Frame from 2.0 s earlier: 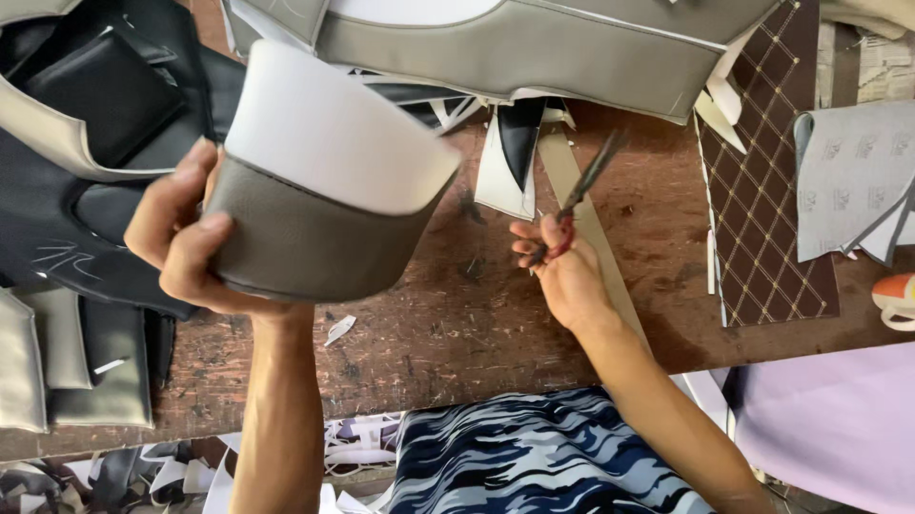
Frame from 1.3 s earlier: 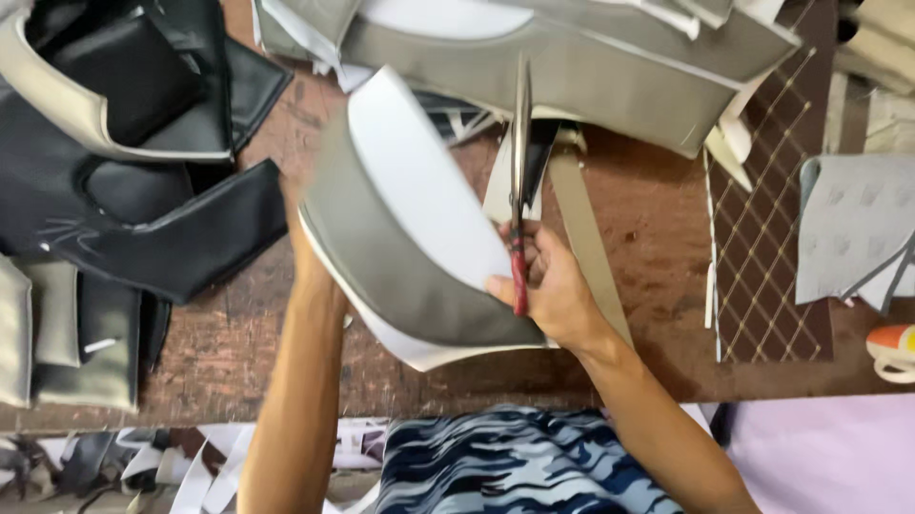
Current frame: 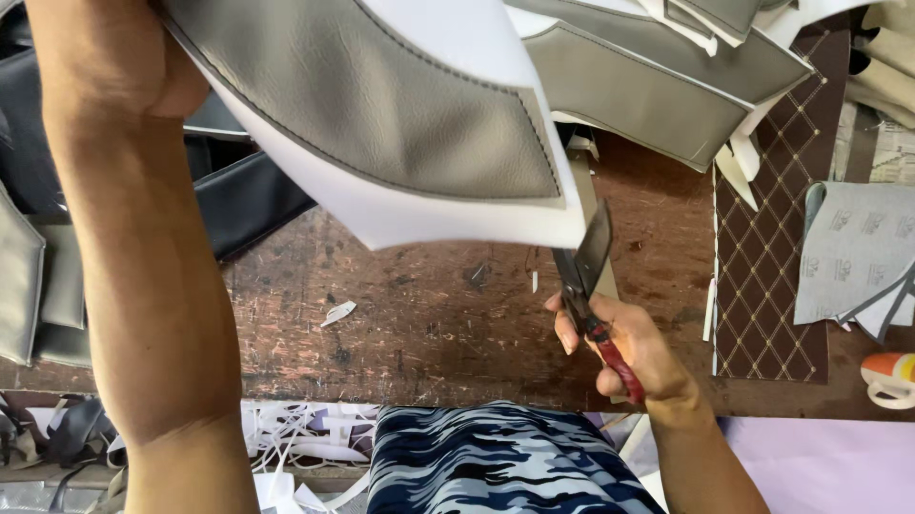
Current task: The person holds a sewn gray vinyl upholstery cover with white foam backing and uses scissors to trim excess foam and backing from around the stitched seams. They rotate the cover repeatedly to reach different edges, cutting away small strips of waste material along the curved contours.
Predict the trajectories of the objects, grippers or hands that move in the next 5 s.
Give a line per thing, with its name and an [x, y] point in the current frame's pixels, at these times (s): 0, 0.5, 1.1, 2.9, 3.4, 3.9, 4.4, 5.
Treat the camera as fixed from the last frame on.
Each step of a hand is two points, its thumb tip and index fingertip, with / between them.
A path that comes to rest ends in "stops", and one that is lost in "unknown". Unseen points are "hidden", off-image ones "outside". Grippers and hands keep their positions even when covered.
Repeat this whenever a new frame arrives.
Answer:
gray vinyl cover with white foam backing: [386, 100] [372, 107] [383, 118] hidden hidden hidden [471, 165] [484, 164]
red-handled scissors: [583, 303] [571, 299] [561, 295] [563, 299] [555, 301] [553, 302] [542, 280] [539, 274]
left hand: outside outside/[177, 6] outside unknown
right hand: [609, 392]/[551, 310] [586, 389]/[553, 318] [572, 372]/[542, 317] [591, 383]/[548, 310] [575, 372]/[539, 319] [562, 369]/[528, 326] [562, 349]/[516, 302] [560, 335]/[511, 297]

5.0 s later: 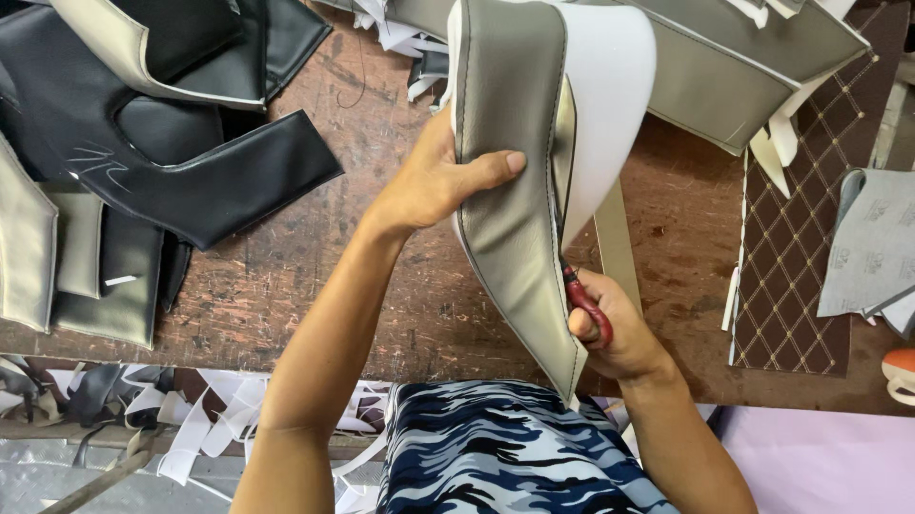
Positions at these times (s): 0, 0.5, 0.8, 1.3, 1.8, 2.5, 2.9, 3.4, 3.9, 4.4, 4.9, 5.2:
gray vinyl cover with white foam backing: [515, 143] [510, 157] [481, 165] [511, 135] [528, 137] [533, 142] [494, 154] [530, 127] [547, 126] [554, 121] [539, 104] [569, 104]
red-handled scissors: [565, 260] [554, 265] [533, 269] [567, 251] [586, 249] [579, 225] [560, 246] [580, 242] [587, 226] [594, 213] [572, 229] [605, 217]
left hand: [516, 165]/[522, 105] [459, 131]/[495, 84] [438, 20]/[507, 41] [497, 38]/outside [523, 77]/outside [529, 121]/outside [396, 58]/[486, 43] [524, 24]/outside [553, 52]/outside [562, 101]/outside outside [584, 38]/outside
right hand: [586, 325]/[532, 282] [545, 330]/[529, 276] [537, 345]/[522, 291] [596, 338]/[543, 293] [607, 325]/[546, 274] [580, 299]/[551, 265] [551, 321]/[548, 257] [591, 335]/[557, 278] [599, 317]/[566, 284] [591, 299]/[560, 254] [551, 303]/[546, 267] [601, 305]/[550, 241]

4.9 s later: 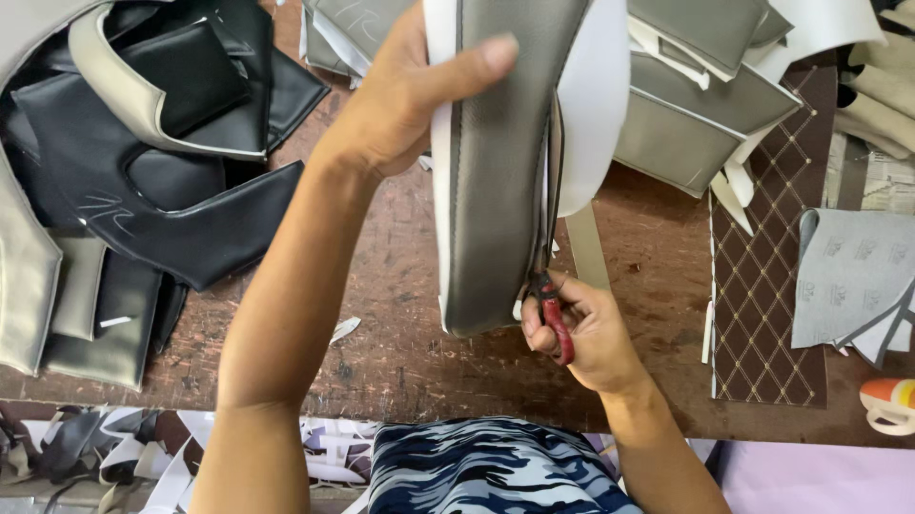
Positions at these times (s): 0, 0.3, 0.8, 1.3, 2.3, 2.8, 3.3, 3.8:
gray vinyl cover with white foam backing: [503, 157] [527, 157] [528, 158] [530, 172] [501, 185] [503, 202] [511, 208] [508, 218]
red-handled scissors: [543, 264] [569, 252] [579, 247] [586, 240] [571, 247] [581, 246] [590, 242] [576, 248]
left hand: [489, 59]/[509, 19] [535, 107]/[522, 44] [529, 154]/[533, 116] [539, 196]/[545, 164] [479, 226]/[501, 173] [479, 257]/[507, 202] [525, 176]/[526, 104] [520, 187]/[520, 107]
right hand: [527, 333]/[522, 300] [566, 331]/[522, 275] [582, 329]/[533, 290] [597, 317]/[534, 266] [593, 343]/[536, 277] [598, 336]/[542, 269] [628, 339]/[543, 272] [585, 335]/[536, 273]

